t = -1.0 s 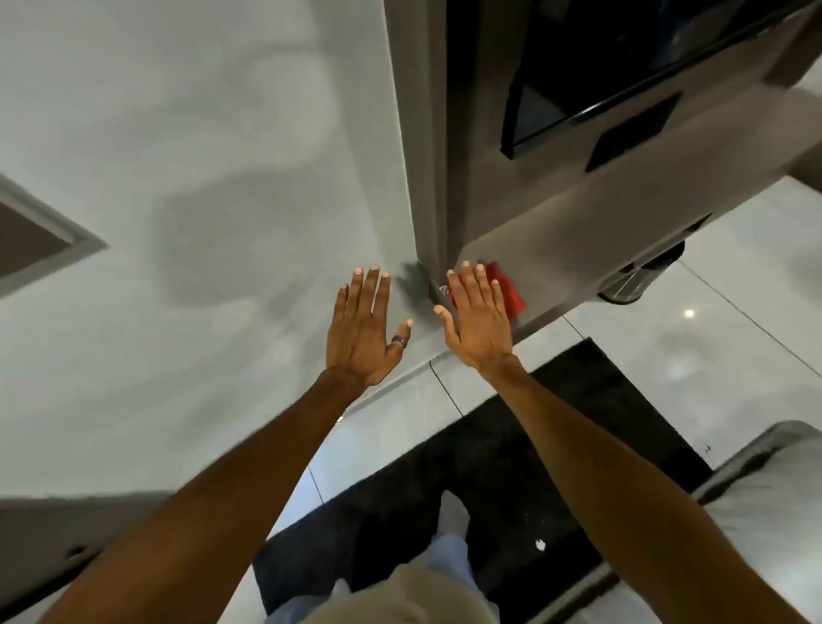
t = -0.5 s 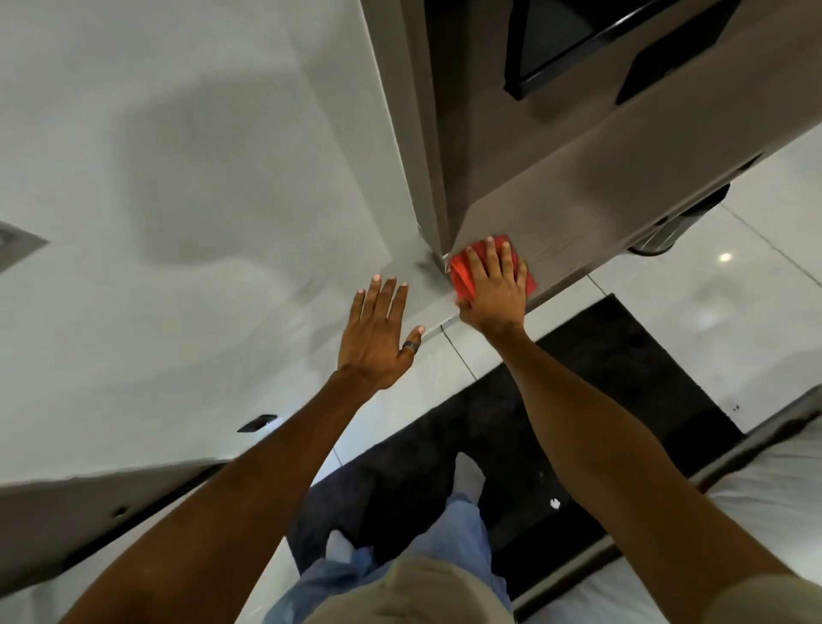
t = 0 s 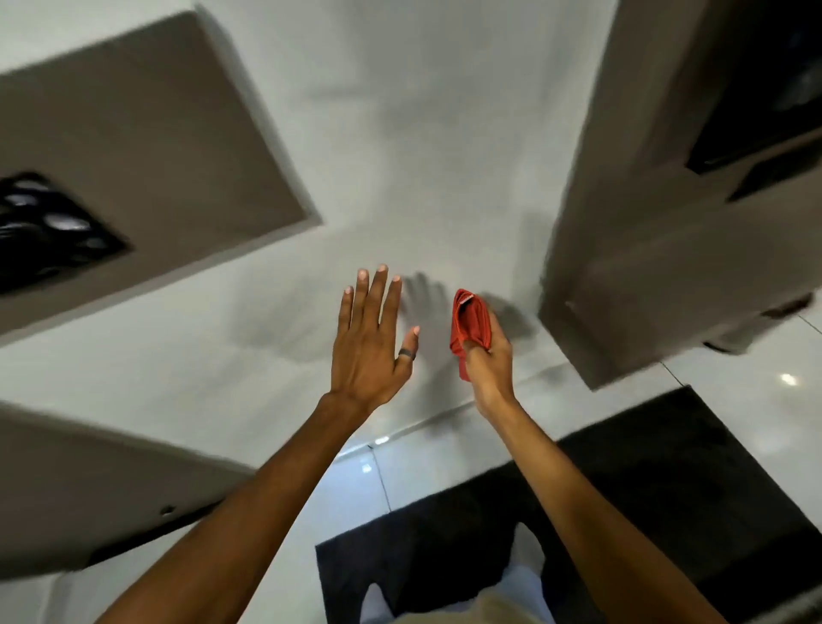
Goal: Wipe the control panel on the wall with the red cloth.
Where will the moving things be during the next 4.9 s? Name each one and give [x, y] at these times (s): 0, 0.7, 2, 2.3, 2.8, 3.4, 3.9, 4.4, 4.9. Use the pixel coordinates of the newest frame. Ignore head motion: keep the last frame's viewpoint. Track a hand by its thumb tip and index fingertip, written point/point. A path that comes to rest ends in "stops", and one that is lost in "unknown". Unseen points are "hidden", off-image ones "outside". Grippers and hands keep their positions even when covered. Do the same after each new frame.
red cloth: [470, 328] [54, 236] [64, 234] [41, 210] [35, 215] [76, 249] [37, 208] [39, 210] [70, 241]
left hand: [412, 325]/[392, 277] outside outside outside outside outside outside outside outside
right hand: [458, 340]/[474, 298] [84, 264]/[89, 186] [90, 247]/[91, 206] [66, 235]/[56, 188] [62, 230]/[56, 176] [97, 261]/[89, 221] [61, 218]/[46, 166] [65, 229]/[52, 184] [91, 262]/[88, 218]

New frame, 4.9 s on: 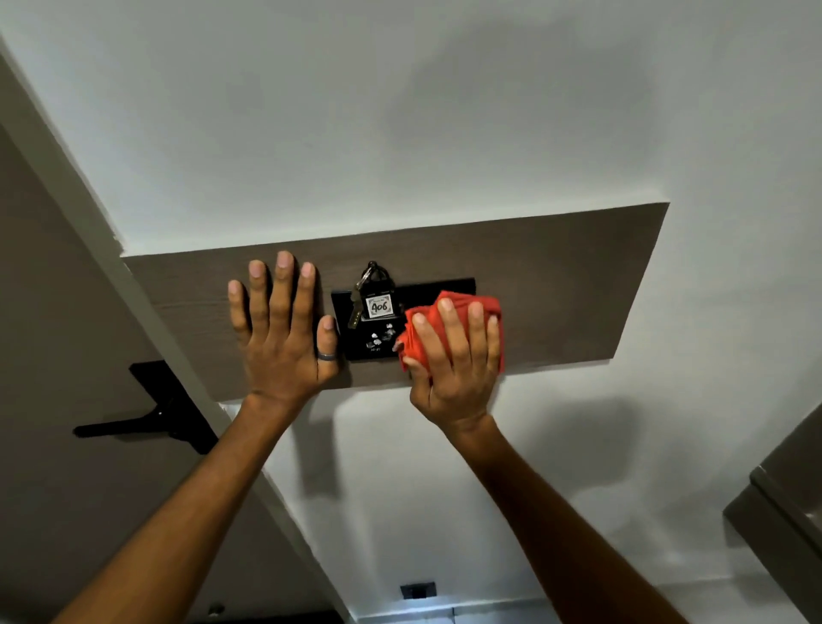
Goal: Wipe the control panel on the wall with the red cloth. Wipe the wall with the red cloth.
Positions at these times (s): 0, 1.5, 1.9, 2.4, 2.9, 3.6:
red cloth: [452, 331] [388, 332] [418, 339] [457, 313] [528, 385] outside
left hand: [320, 310]/[295, 261] [322, 312]/[300, 260] [319, 311]/[298, 260] [317, 307]/[296, 256] [354, 379]/[321, 337] [796, 527]/[748, 469]
right hand: [415, 345]/[423, 307] [351, 343]/[369, 306] [389, 353]/[391, 315] [412, 315]/[427, 281] [502, 389]/[500, 365] outside

